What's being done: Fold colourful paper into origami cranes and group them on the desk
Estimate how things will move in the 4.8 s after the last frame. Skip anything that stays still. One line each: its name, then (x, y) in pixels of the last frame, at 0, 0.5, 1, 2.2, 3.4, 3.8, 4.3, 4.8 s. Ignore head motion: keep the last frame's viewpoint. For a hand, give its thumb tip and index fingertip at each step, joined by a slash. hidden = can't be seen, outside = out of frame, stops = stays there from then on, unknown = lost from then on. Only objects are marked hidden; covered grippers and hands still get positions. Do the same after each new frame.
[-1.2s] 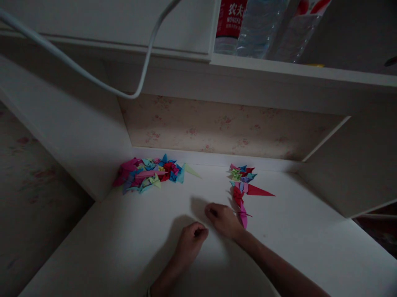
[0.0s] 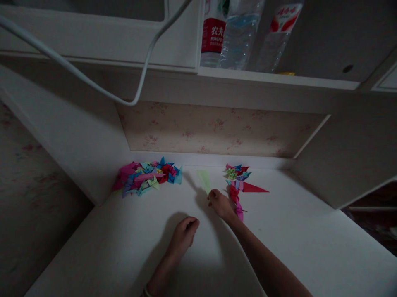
light green folded paper triangle: (205, 181) (194, 220) (195, 218) (197, 223) (200, 224) (200, 226) stops
left hand: (199, 220)/(199, 227) (197, 219)/(193, 233) (198, 218)/(195, 229) (204, 228)/(198, 236) (203, 225)/(200, 233) (205, 227)/(201, 236) stops
right hand: (212, 194)/(208, 198) (208, 233)/(204, 236) (209, 231)/(204, 233) (208, 237)/(204, 234) (211, 237)/(209, 244) stops

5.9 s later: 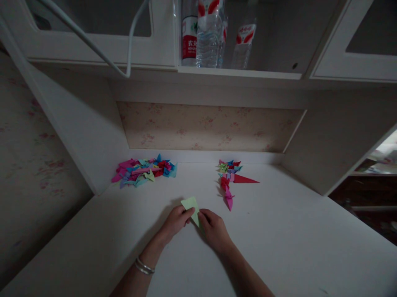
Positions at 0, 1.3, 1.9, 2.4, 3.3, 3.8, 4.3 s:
light green folded paper triangle: (192, 208) (243, 179) (241, 180) (245, 180) stops
left hand: (195, 208)/(191, 218) (198, 212)/(199, 218) (197, 212)/(199, 218) (196, 211)/(197, 215) (193, 208)/(193, 212) stops
right hand: (202, 214)/(196, 215) (248, 176)/(247, 177) (246, 178)/(245, 178) (243, 196)/(242, 196) (217, 219)/(213, 224) stops

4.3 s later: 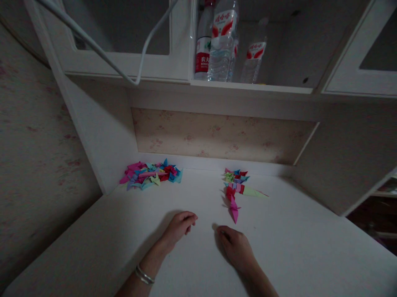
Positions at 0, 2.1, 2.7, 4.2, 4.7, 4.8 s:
pale turquoise paper crane: (146, 184) (146, 183) (211, 212) (214, 218) stops
left hand: (197, 217)/(197, 221) (142, 185)/(143, 189) (207, 210)/(207, 212) (209, 223)/(209, 231) (206, 216)/(206, 218) (207, 218)/(207, 218)
right hand: (222, 232)/(216, 234) (223, 235)/(217, 239) (212, 213)/(209, 208) (218, 218)/(217, 219) stops

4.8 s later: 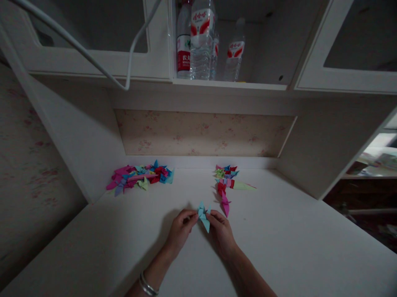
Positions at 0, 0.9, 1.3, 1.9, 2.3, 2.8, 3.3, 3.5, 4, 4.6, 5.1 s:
pale turquoise paper crane: (204, 217) (201, 218) (201, 218) (201, 220) (201, 220) (201, 221) (200, 221) (200, 221) (200, 219) (195, 203) (226, 185)
left hand: (198, 215)/(199, 215) (198, 214)/(199, 214) (199, 215)/(199, 216) (199, 215)/(199, 217) (199, 215)/(200, 217) (199, 215)/(199, 217) (199, 216)/(199, 218) (199, 216)/(199, 217) (199, 215)/(199, 217) (192, 207)/(192, 209) (220, 186)/(219, 190)
right hand: (207, 215)/(206, 214) (205, 216)/(202, 212) (205, 216)/(202, 212) (204, 216)/(202, 212) (204, 217)/(201, 212) (204, 217)/(201, 212) (204, 217)/(201, 213) (204, 217)/(201, 214) (206, 216)/(203, 212) (207, 215)/(204, 214) (202, 222)/(201, 219)

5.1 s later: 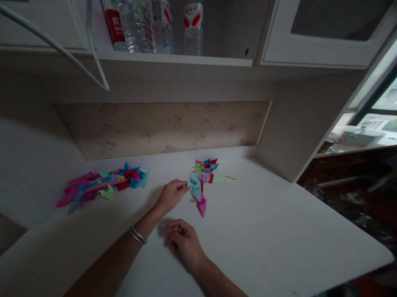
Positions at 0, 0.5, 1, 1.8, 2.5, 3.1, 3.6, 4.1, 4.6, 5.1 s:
pale turquoise paper crane: (195, 186) (209, 182) (208, 185) (213, 190) (210, 186) stops
left hand: (190, 187)/(191, 191) (206, 181)/(207, 182) (204, 183)/(205, 182) (211, 187)/(208, 184) (206, 180)/(206, 183) (204, 181)/(205, 183) (198, 171)/(199, 173) (161, 201)/(160, 211) (159, 222)/(156, 235) (156, 225)/(155, 238)
right hand: (167, 233)/(168, 229) (166, 238)/(166, 234) (165, 239)/(165, 237) (165, 240)/(164, 238) (165, 241)/(163, 239) (166, 241)/(163, 238) (164, 240)/(163, 237) (164, 233)/(164, 234) (161, 234)/(161, 243) (161, 235)/(162, 243)

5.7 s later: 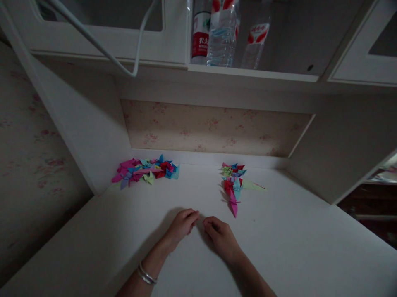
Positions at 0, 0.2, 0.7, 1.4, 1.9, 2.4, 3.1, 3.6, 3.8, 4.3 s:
bright blue paper crane: (169, 173) (169, 173) (169, 173) (169, 173) (169, 173) (169, 173) (170, 178) (192, 212) (200, 212) (199, 211)
left hand: (201, 212)/(198, 222) (200, 212)/(198, 222) (200, 212)/(198, 222) (199, 212)/(198, 222) (197, 209)/(195, 219) (189, 208)/(189, 213) (189, 203)/(188, 210) (188, 201)/(186, 200) (196, 206)/(196, 209) (195, 207)/(194, 207)
right hand: (206, 222)/(204, 230) (206, 222)/(204, 229) (205, 223)/(203, 230) (205, 224)/(203, 231) (195, 207)/(191, 211) (172, 186)/(172, 177) (172, 180)/(171, 183) (197, 214)/(194, 217) (207, 212)/(204, 213) (208, 210)/(206, 210)

